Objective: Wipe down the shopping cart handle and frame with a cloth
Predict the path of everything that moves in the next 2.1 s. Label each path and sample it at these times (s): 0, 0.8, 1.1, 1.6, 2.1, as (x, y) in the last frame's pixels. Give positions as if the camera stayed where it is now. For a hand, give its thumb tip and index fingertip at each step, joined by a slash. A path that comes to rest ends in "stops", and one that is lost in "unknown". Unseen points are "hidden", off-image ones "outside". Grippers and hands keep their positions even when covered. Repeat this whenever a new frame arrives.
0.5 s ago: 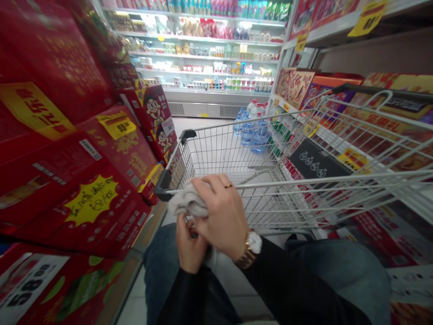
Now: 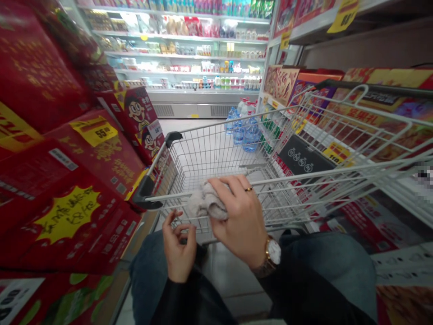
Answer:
gray cleaning cloth: (206, 202) (292, 179) (279, 182) (307, 176) (330, 171)
left hand: (195, 224)/(176, 213) (243, 221)/(234, 201) (241, 217)/(234, 200) stops
right hand: (215, 208)/(207, 184) (285, 188)/(287, 165) (281, 189)/(280, 166) (303, 182)/(305, 161) (329, 176)/(332, 157)

